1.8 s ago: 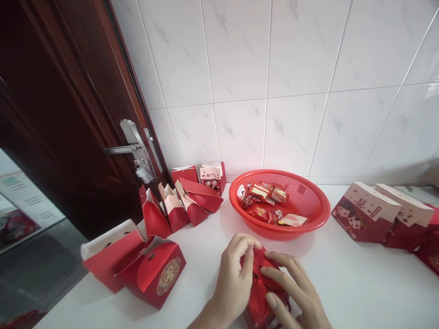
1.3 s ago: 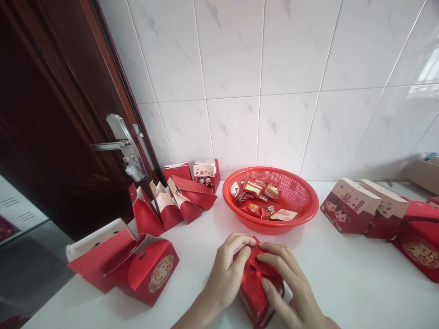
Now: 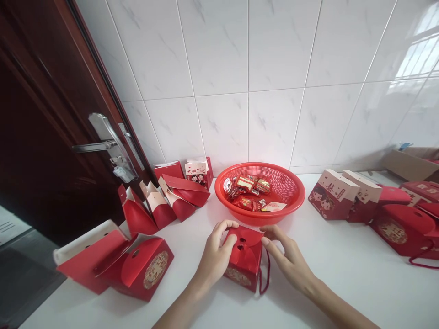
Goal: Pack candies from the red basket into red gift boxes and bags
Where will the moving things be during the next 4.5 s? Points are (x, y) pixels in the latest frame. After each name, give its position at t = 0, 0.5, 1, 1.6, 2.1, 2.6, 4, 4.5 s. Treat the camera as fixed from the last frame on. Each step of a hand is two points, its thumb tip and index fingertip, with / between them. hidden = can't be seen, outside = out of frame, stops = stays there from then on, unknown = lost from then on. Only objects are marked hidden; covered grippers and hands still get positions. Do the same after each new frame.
red gift box with cord handles: (244, 259) (244, 258) (245, 258) (242, 256) (243, 253) (244, 249) (257, 256) (328, 237)
left hand: (234, 233)/(238, 229) (234, 233)/(237, 228) (236, 235)/(240, 230) (230, 236)/(236, 240) (234, 236)/(223, 248) (226, 220)/(225, 235) (246, 254)/(246, 213) (243, 242)/(248, 236)
right hand: (264, 236)/(259, 234) (265, 238)/(263, 232) (266, 257)/(257, 241) (256, 260)/(253, 248) (258, 260)/(254, 246) (257, 257)/(253, 244) (252, 215)/(247, 203) (329, 204)/(324, 198)

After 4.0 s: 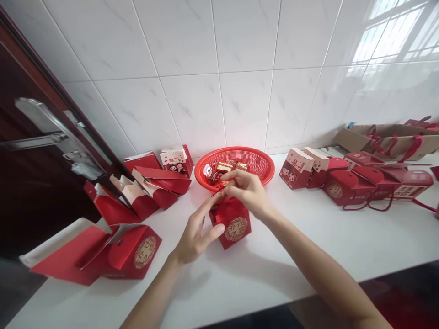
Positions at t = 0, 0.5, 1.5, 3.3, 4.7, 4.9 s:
red gift box with cord handles: (230, 222) (285, 200) (327, 192) stops
red gift box with white interior: (130, 252) (130, 252) (130, 252) (130, 252) (161, 239) (175, 233)
left hand: (223, 223)/(223, 192) (221, 215)/(225, 211) (227, 218)/(230, 220) (214, 209)/(218, 211) (178, 199)/(179, 194) (185, 196)/(187, 193)
right hand: (226, 192)/(222, 182) (286, 175)/(283, 171) (288, 203)/(284, 198) (287, 181)/(290, 172) (266, 191)/(264, 193) (262, 195)/(260, 198)

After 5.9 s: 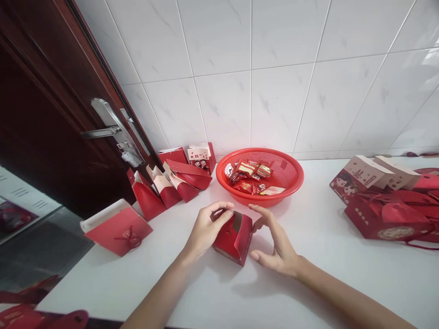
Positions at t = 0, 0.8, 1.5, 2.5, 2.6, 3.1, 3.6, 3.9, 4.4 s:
red gift box with white interior: (233, 237) (238, 238) (242, 236) (234, 234) (234, 232) (233, 230) (236, 227) (238, 226) (243, 229)
left hand: (235, 209)/(234, 208) (230, 210)/(236, 210) (250, 233)/(243, 207) (230, 225)/(228, 197) (227, 223)/(229, 197) (214, 218)/(227, 198) (221, 220)/(227, 199) (226, 214)/(230, 202) (224, 207)/(231, 200)
right hand: (250, 252)/(251, 208) (263, 228)/(257, 207) (260, 233)/(250, 219) (246, 241)/(253, 215) (246, 241)/(253, 217) (246, 239)/(253, 218) (249, 231)/(256, 213) (251, 229)/(257, 212) (275, 176)/(274, 180)

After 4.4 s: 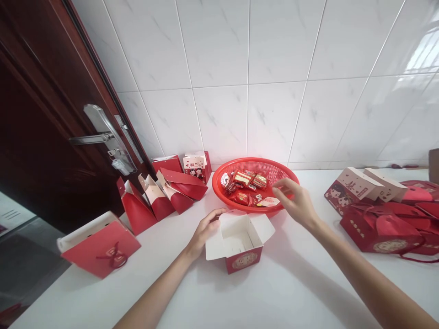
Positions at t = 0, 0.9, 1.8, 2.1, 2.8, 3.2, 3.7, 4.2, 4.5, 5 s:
pink and white snack packet: (268, 202) (268, 202) (268, 202) (268, 202) (261, 198) (245, 175) (234, 182) (235, 181) (234, 184) (234, 186)
left hand: (221, 220)/(228, 212) (217, 215)/(228, 214) (221, 211)/(229, 214) (222, 214)/(232, 211) (222, 213)/(231, 214) (222, 216)/(231, 214) (216, 215)/(216, 223) (216, 214)/(217, 221) (214, 214)/(216, 221) (221, 187)/(222, 187)
right hand: (273, 187)/(272, 191) (246, 183)/(248, 182) (250, 190)/(256, 184) unknown

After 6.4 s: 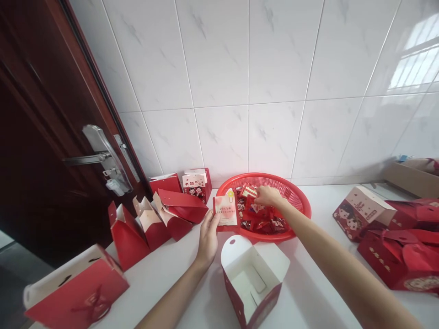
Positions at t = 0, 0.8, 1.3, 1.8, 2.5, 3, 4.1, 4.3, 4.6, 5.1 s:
red wrapped candy: hidden hidden hidden (247, 194) (247, 194) hidden (247, 189) (244, 200) (240, 208) (236, 207)
left hand: (216, 213)/(215, 207) (218, 212)/(220, 207) (218, 213)/(218, 207) (218, 212)/(218, 206) (219, 211)/(222, 208) (220, 212)/(224, 209) (223, 208)/(228, 211) (223, 209)/(223, 202) (225, 211)/(231, 208) (231, 212)/(234, 217)
right hand: (255, 199)/(257, 198) (253, 211)/(249, 191) (255, 203)/(256, 198) (251, 197)/(252, 191) (252, 198)/(254, 193) unknown

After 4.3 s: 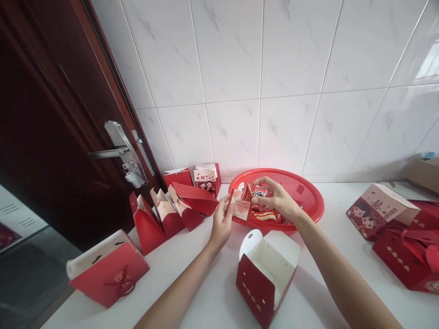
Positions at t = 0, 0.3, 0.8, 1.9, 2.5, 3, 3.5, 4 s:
red wrapped candy: (255, 194) (251, 201) (247, 200) stops
left hand: (234, 201)/(233, 196) (237, 203)/(242, 201) (243, 205)/(245, 210) (238, 203)/(239, 207) stops
right hand: (250, 199)/(250, 187) (248, 206)/(245, 197) unknown

